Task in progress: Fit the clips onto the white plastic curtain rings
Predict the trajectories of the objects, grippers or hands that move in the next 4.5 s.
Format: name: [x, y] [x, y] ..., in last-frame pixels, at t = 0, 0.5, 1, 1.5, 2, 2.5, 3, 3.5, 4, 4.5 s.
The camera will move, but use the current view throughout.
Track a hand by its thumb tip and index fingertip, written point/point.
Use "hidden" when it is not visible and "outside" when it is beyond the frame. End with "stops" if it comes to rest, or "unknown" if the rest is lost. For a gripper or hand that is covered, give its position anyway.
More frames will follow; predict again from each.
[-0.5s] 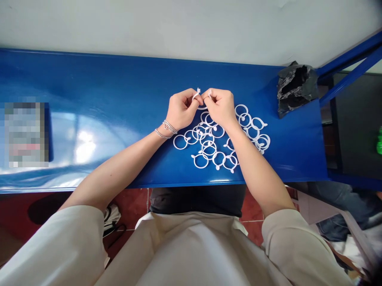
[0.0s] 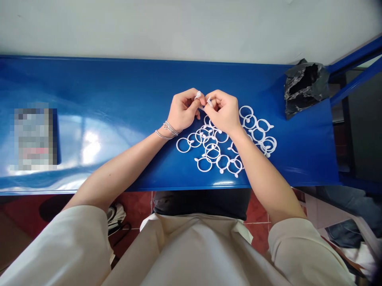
white plastic curtain ring: [204, 103] [206, 98] [206, 105] [202, 105] [198, 104] [200, 108] [199, 102] [204, 91] stops
white plastic curtain ring: hidden hidden hidden hidden hidden hidden [217, 122] [217, 118] [211, 113] [208, 111]
left hand: [206, 95]/[204, 104] [208, 97]/[205, 99] [205, 95]/[208, 95] [202, 90]/[202, 97] [201, 87]/[195, 99] [203, 92]/[199, 102] [199, 84]/[198, 95] [203, 91]/[198, 86] [216, 118]/[210, 110] [213, 105]/[203, 110]
right hand: [199, 100]/[201, 104] [205, 92]/[207, 99] [202, 94]/[205, 103] [201, 97]/[205, 106] [200, 103]/[202, 107] [205, 103]/[203, 114] [214, 100]/[209, 102] [212, 112]/[215, 115] [208, 106]/[212, 109] [203, 97]/[210, 113]

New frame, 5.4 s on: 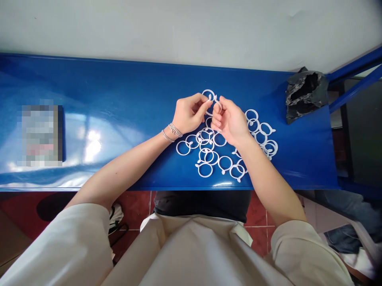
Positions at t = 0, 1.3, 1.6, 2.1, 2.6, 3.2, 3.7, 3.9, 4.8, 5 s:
white plastic curtain ring: [214, 107] [207, 112] [205, 109] [207, 109] [205, 95] stops
white plastic curtain ring: [212, 124] [212, 124] [212, 124] [210, 124] [209, 122] [214, 103] [213, 106] [214, 106] [211, 111] [211, 110]
left hand: [214, 101]/[208, 109] [208, 100]/[205, 103] [205, 96]/[203, 102] [207, 100]/[204, 101] [203, 94]/[201, 90] [204, 97]/[203, 93] [212, 106]/[213, 100] [212, 106]/[211, 102] [213, 105]/[209, 105] [212, 104]/[209, 104]
right hand: [220, 83]/[217, 113] [218, 98]/[217, 100] [210, 126]/[208, 116] [199, 124]/[204, 107] [205, 128]/[209, 128] [210, 105]/[212, 112] [215, 100]/[213, 114] [216, 99]/[214, 114] [214, 105]/[218, 115] [213, 105]/[218, 116]

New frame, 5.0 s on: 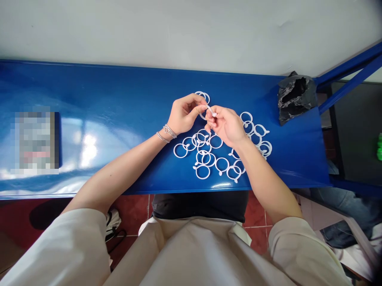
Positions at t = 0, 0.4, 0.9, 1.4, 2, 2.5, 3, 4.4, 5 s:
white plastic curtain ring: [200, 97] [200, 97] [200, 97] [200, 97] [200, 97] [200, 97] [200, 97] [198, 88] [197, 87]
white plastic curtain ring: [216, 141] [216, 141] [216, 141] [216, 141] [216, 141] [216, 141] [216, 141] [220, 117] [215, 116]
left hand: [208, 107]/[205, 107] [206, 101]/[204, 104] [205, 101]/[201, 105] [205, 100]/[201, 107] [214, 116]/[212, 105] [215, 116]/[210, 113] [211, 109]/[211, 108] [209, 108]/[207, 97] [216, 115]/[204, 123]
right hand: [209, 107]/[214, 118] [207, 111]/[206, 113] [211, 98]/[206, 104] [208, 102]/[211, 101] [209, 100]/[214, 104] [208, 105]/[212, 107] [208, 107]/[214, 108] [218, 114]/[210, 112] [210, 115]/[201, 112]

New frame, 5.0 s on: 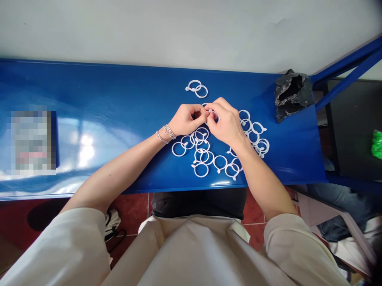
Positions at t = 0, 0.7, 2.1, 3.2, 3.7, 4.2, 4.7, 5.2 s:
white plastic curtain ring: [195, 85] [195, 85] [195, 85] [195, 85] [195, 85] [198, 92] [196, 97] [196, 98]
white plastic curtain ring: [213, 114] [206, 108] [204, 114] [207, 111] [216, 100] [214, 97] [208, 102] [210, 102]
left hand: [214, 114]/[202, 122] [205, 101]/[201, 112] [209, 105]/[207, 112] [214, 125]/[210, 114] [209, 111]/[198, 85] [207, 114]/[204, 94] [200, 111]/[201, 100] [198, 111]/[204, 101]
right hand: [208, 114]/[199, 110] [209, 106]/[203, 95] [206, 108]/[207, 109] [209, 103]/[210, 106] [218, 92]/[216, 93] [216, 101]/[213, 97] [210, 108]/[206, 106] [209, 108]/[206, 106]

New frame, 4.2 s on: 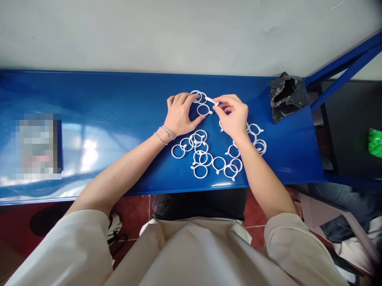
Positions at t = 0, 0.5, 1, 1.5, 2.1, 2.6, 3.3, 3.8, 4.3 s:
white plastic curtain ring: [225, 123] [225, 123] [226, 123] [226, 122] [214, 127] [212, 125] [205, 124] [203, 121] [200, 122]
left hand: [205, 117]/[201, 98] [198, 114]/[199, 104] [196, 114]/[201, 104] [197, 114]/[201, 105] [209, 127]/[202, 127] [209, 123]/[201, 125] [200, 125]/[203, 124] [200, 123]/[203, 121] [197, 123]/[200, 122]
right hand: [213, 105]/[210, 101] [208, 111]/[203, 109] [207, 111]/[203, 109] [216, 124]/[221, 120] [210, 120]/[215, 124] [208, 124]/[206, 123] [205, 126]/[206, 129] [202, 123]/[200, 122] [200, 125]/[197, 123]

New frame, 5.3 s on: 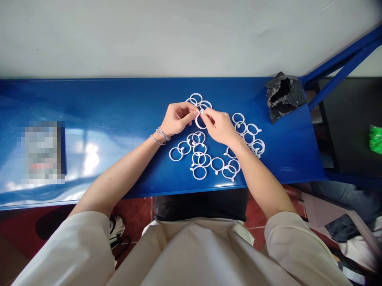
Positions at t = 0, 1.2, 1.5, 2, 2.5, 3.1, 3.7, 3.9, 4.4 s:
right hand: [201, 115]/[206, 124] [196, 116]/[204, 123] [195, 115]/[203, 120] [194, 115]/[203, 121] [197, 116]/[203, 121] [199, 116]/[205, 122] [198, 117]/[205, 122] [195, 117]/[204, 121] [196, 111]/[202, 109]

